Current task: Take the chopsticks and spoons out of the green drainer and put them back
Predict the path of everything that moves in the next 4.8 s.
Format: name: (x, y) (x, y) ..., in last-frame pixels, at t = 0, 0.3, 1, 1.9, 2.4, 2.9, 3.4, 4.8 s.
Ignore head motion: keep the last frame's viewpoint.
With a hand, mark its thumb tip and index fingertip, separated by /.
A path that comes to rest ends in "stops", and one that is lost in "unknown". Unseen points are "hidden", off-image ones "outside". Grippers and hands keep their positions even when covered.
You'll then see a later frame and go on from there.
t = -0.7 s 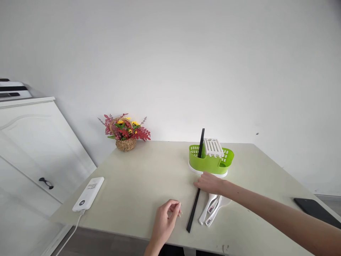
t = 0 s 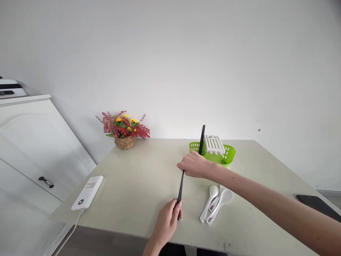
pair of black chopsticks: (181, 186) (177, 180) (175, 185) (179, 189) (181, 190) stops
left hand: (180, 203)/(184, 207) (175, 199)/(178, 209) (176, 200)/(182, 201) (181, 204)/(185, 200) stops
right hand: (188, 168)/(186, 170) (185, 159)/(182, 162) (172, 169)/(176, 173) (176, 178)/(180, 182) (179, 181)/(183, 184) (181, 184)/(185, 187) (182, 185)/(185, 187) (177, 187)/(184, 188)

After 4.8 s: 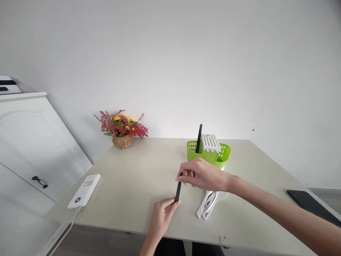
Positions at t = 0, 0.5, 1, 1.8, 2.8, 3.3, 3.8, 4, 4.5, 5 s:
pair of black chopsticks: (178, 188) (179, 188) (188, 164) (196, 142) (198, 139) stops
white soup spoon: (214, 203) (214, 203) (214, 203) (214, 203) (214, 203) (214, 202) (217, 199) (215, 195) (210, 195) (202, 150)
left hand: (180, 201)/(183, 198) (180, 201)/(183, 198) (180, 202)/(182, 203) (177, 199)/(180, 207) (179, 199)/(181, 205) (180, 199)/(182, 205) (180, 199)/(182, 206) (184, 199)/(188, 206) (194, 208)/(193, 233) (174, 177)/(179, 186)
right hand: (175, 182)/(182, 183) (175, 181)/(181, 183) (195, 145)/(201, 152) (194, 129)/(198, 133) (227, 184)/(218, 182) (231, 192)/(216, 189) (236, 189)/(226, 191) (234, 186)/(224, 190) (220, 202)/(210, 191) (207, 151)/(202, 146)

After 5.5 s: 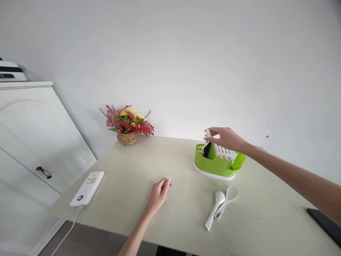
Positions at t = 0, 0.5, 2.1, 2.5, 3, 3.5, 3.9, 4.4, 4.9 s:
white soup spoon: (207, 140) (199, 143) (198, 142) (198, 142) (198, 142) (198, 142) (198, 142) (198, 142) hidden
white soup spoon: (227, 201) (227, 201) (223, 203) (235, 205) (214, 164) (201, 152) (196, 149) (198, 149) (207, 155)
right hand: (204, 138)/(208, 140) (196, 144)/(199, 144) (243, 197)/(231, 194) (251, 202)/(240, 200) (217, 175)/(206, 174) (202, 151)/(199, 149) (199, 148)/(196, 143) (201, 150)/(197, 143) (209, 159)/(207, 158)

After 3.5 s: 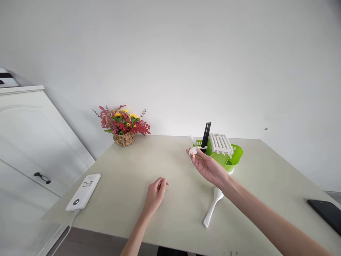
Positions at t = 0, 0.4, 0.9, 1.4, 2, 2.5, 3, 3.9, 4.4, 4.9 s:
white soup spoon: (196, 150) (191, 146) (194, 146) (203, 152) stops
white soup spoon: (213, 205) (213, 205) (213, 205) (213, 205) (213, 205) (214, 210) (208, 195) (199, 142) (189, 146) (197, 145)
right hand: (196, 149)/(194, 147) (195, 146)/(192, 140) (197, 147)/(193, 141) (205, 156)/(202, 156) (224, 188)/(222, 184) (225, 201)/(208, 190) (215, 192)/(212, 193) (210, 135)/(212, 135) (200, 143)/(204, 144) unknown

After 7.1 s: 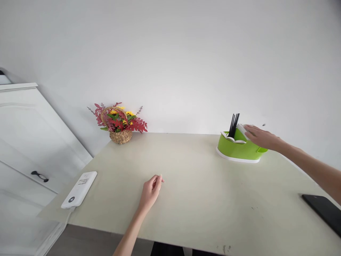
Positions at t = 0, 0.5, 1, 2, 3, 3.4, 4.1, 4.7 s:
green utensil drainer: (241, 147) (248, 146) stops
left hand: (162, 177)/(162, 186) (162, 177)/(162, 185) (162, 178)/(163, 186) (164, 181)/(165, 189) (167, 184)/(164, 194) (169, 188)/(161, 197) (167, 188)/(161, 196) (166, 189)/(165, 192)
right hand: (245, 132)/(243, 127) (244, 152)/(243, 137) (215, 183)/(217, 171) stops

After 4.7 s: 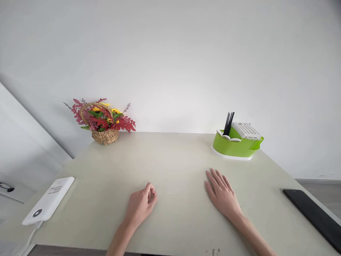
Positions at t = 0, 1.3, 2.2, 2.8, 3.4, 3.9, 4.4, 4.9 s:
green utensil drainer: (237, 144) hidden (229, 147) (209, 150) (185, 160) (183, 162) stops
left hand: (154, 194)/(153, 197) (157, 191)/(154, 198) (156, 192)/(155, 198) (156, 192)/(156, 197) (156, 193)/(155, 198) (156, 195)/(154, 202) (154, 134)/(154, 135) (181, 125)/(175, 130)

